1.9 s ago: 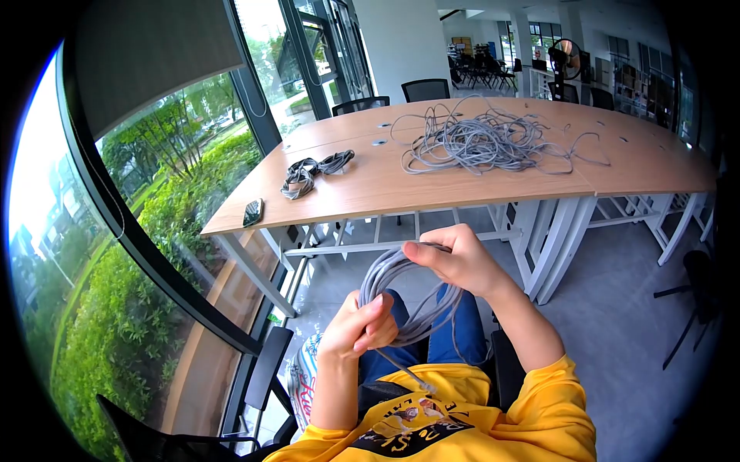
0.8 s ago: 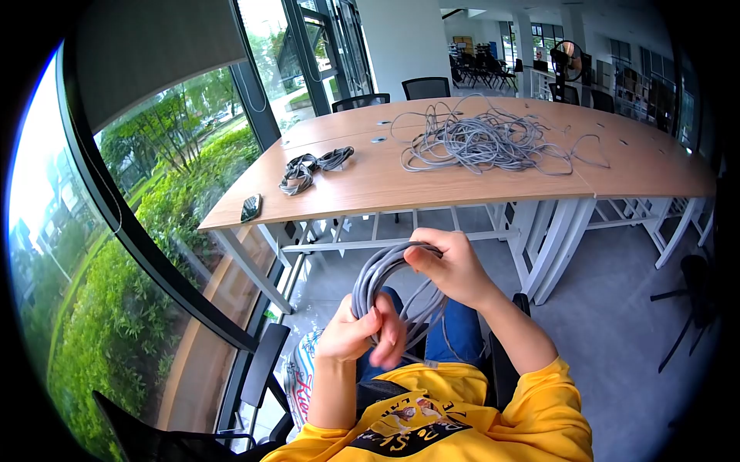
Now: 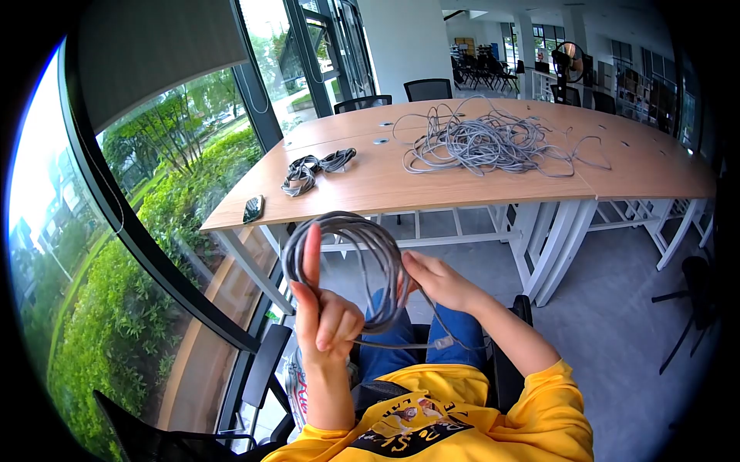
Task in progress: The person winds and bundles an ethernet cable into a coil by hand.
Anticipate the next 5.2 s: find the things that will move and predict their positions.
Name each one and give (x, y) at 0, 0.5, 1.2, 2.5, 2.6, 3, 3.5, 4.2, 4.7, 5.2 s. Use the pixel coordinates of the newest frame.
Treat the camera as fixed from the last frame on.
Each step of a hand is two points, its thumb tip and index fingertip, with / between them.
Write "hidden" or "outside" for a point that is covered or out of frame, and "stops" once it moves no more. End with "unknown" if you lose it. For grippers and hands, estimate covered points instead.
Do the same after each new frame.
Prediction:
coiled gray ethernet cable: (345, 273) (298, 262) (309, 246) (388, 284) (388, 285) (386, 283) (384, 293) (389, 294) stops
left hand: (280, 285)/(309, 236) (266, 277)/(279, 238) (338, 249)/(360, 263) (355, 264)/(373, 296) (357, 265)/(376, 300) (347, 267)/(350, 304) (309, 269)/(329, 319) (326, 267)/(333, 317) (326, 269)/(338, 323) (316, 274)/(336, 327)
right hand: (408, 254)/(394, 268) (407, 256)/(416, 257) (388, 292)/(385, 285) (379, 276)/(385, 266) (378, 281)/(388, 266) (382, 273)/(403, 232) (390, 269)/(389, 270) (395, 272)/(384, 215) (400, 271)/(378, 235) (391, 276)/(380, 243)

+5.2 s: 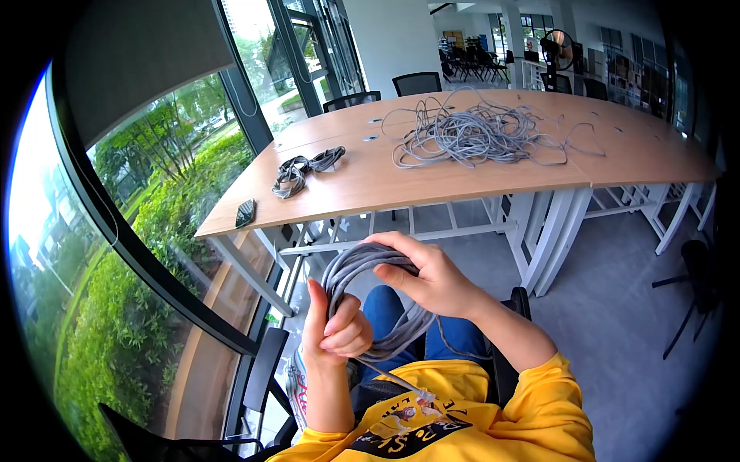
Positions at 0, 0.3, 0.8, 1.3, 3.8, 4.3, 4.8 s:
coiled gray ethernet cable: (377, 300) (382, 304) (386, 305) (391, 308) (404, 312) (406, 312) (407, 304)
left hand: (301, 278)/(324, 330) (314, 294)/(335, 338) unknown
right hand: (376, 277)/(365, 243) (377, 292)/(386, 272) (379, 286)/(394, 273) (385, 289)/(404, 274) (404, 297)/(415, 276) (404, 296)/(415, 276) (405, 289)/(418, 269)

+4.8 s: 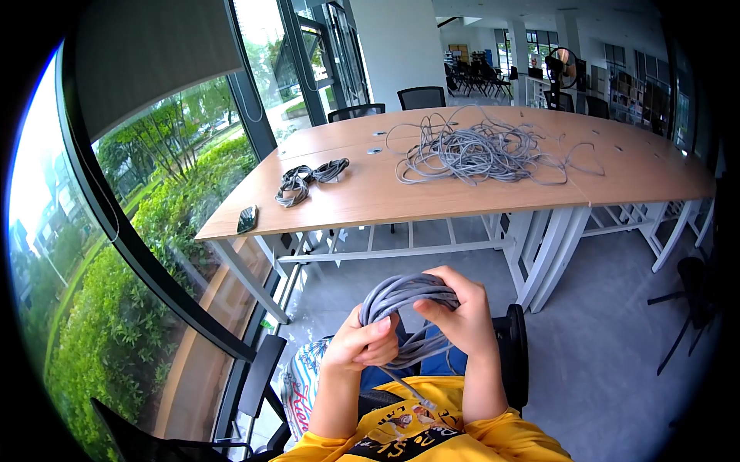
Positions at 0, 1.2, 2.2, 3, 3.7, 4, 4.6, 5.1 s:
coiled gray ethernet cable: (410, 319) (436, 302) (401, 301) (386, 311) (382, 315) (381, 303) (377, 318) (372, 309)
left hand: (382, 318)/(370, 342) (426, 304)/(402, 336) (381, 309)/(371, 335) (364, 316)/(358, 340) (361, 325)/(355, 346) (361, 315)/(354, 336) (362, 331)/(379, 339) (342, 306)/(383, 312)
right hand: (410, 305)/(421, 286) (441, 289)/(443, 270) (399, 287)/(407, 267) (383, 295)/(391, 272) (381, 303)/(387, 276) (380, 290)/(387, 270) (378, 296)/(387, 277) (378, 276)/(380, 268)

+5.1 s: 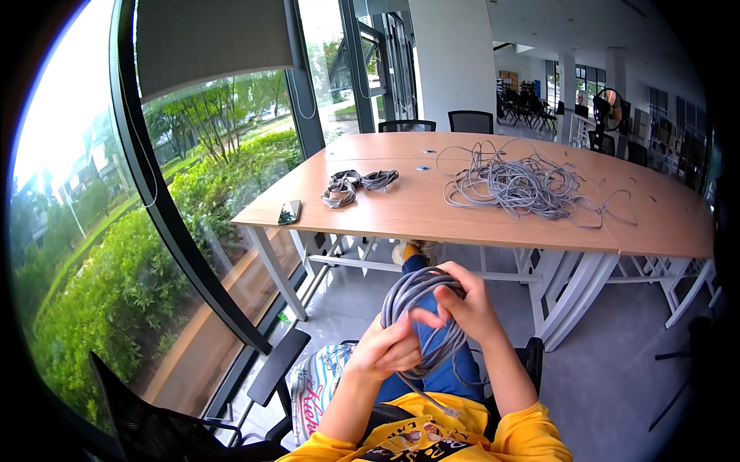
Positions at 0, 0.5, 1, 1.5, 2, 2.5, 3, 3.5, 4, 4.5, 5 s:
coiled gray ethernet cable: (423, 320) (377, 296) (370, 284) (348, 282) (350, 280) (345, 280) (368, 277) (373, 279) (418, 295) (436, 303) (442, 313)
left hand: (399, 313)/(436, 323) (326, 287)/(354, 256) (295, 294)/(322, 245) (334, 291)/(341, 253) (391, 284)/(399, 280) (377, 282)/(389, 301) (411, 281)/(408, 302) (407, 280)/(407, 309) (411, 295)/(415, 328) (405, 298)/(418, 326) (410, 311)/(413, 347)
right hand: (434, 290)/(433, 282) (436, 306)/(426, 319) (471, 242)/(472, 238) (435, 313)/(427, 297) (420, 333)/(409, 317) (416, 330)/(419, 321) (417, 334)/(416, 329) (435, 323)/(445, 313) (433, 314)/(447, 301) (442, 316)/(470, 303) (443, 319)/(478, 291)

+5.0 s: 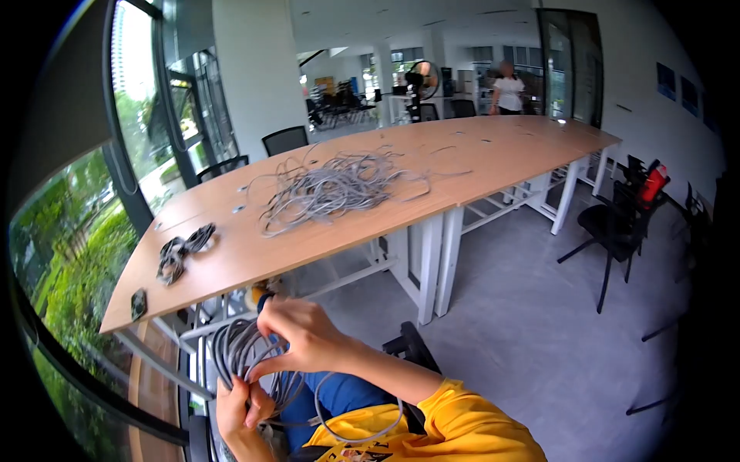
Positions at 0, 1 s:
left hand: (227, 374)/(254, 402) (208, 359)/(237, 393)
right hand: (254, 371)/(275, 331) (248, 354)/(260, 341)

